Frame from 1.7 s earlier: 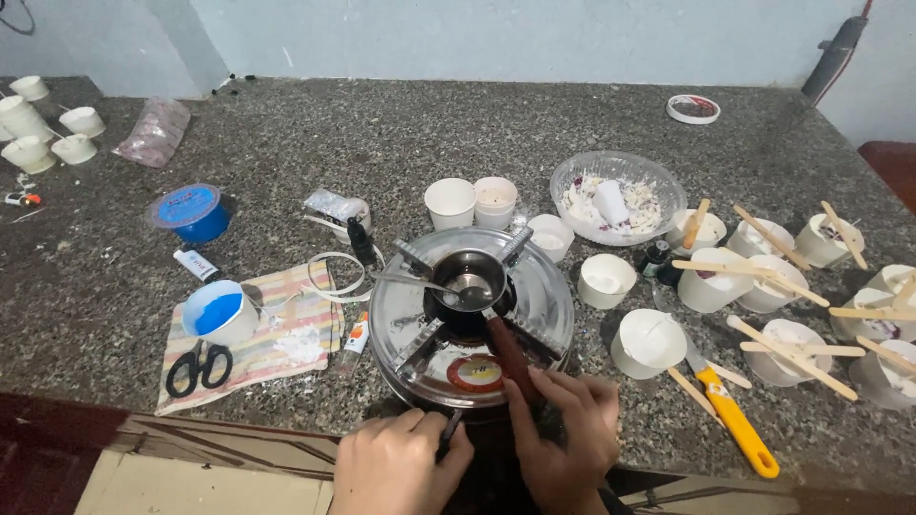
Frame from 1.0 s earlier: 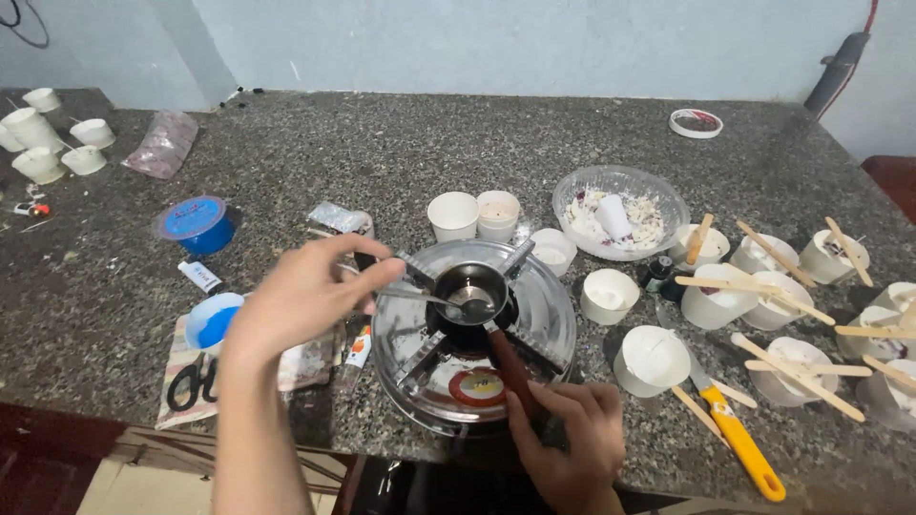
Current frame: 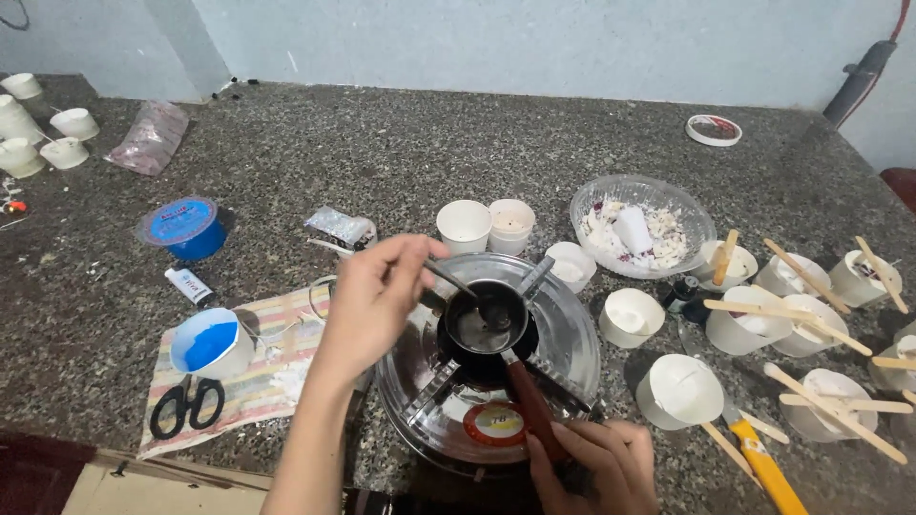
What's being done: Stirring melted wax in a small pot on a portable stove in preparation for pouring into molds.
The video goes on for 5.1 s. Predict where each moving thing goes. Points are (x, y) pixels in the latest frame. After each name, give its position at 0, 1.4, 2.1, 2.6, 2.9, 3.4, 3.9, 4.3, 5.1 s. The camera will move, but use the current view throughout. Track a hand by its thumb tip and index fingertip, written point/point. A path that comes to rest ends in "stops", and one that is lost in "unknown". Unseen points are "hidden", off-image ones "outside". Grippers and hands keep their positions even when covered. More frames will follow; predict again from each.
metal spoon: (461, 288) (480, 308) (475, 308) (466, 306) (472, 307) (474, 311) (459, 300) (465, 313) (480, 319)
left hand: (425, 248)/(452, 256) (452, 282)/(481, 295) (469, 307)/(459, 343) (459, 300)/(465, 335) (472, 303)/(471, 336) (481, 305)/(447, 345) (461, 295)/(458, 329) (454, 315)/(449, 358) (479, 286)/(459, 341)

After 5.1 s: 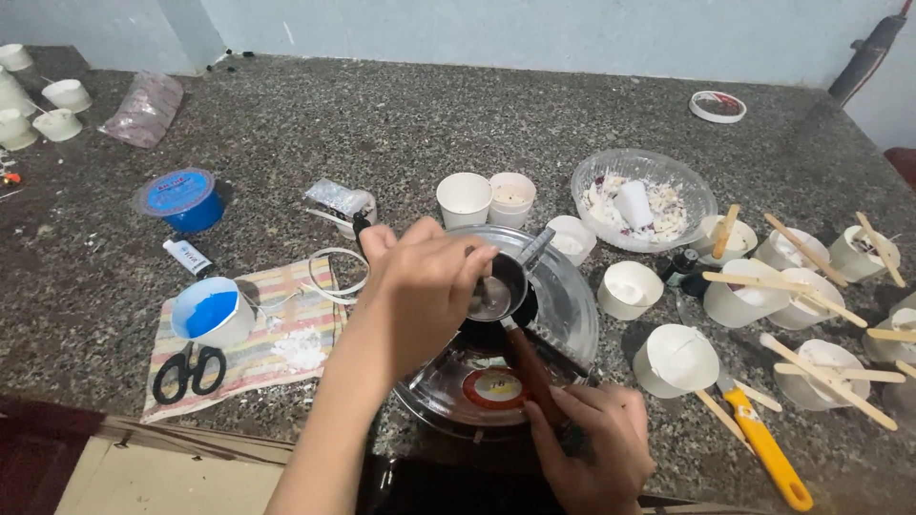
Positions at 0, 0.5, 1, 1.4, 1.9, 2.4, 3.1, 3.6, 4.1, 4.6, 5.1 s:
left hand: (479, 249)/(459, 304) (470, 240)/(461, 287) (512, 263)/(496, 301) (484, 270)/(477, 314) (463, 252)/(450, 311) (477, 253)/(473, 298) (506, 273)/(470, 312) (493, 261)/(491, 303) (480, 254)/(456, 312) (497, 265)/(480, 311) (468, 272)/(451, 318)

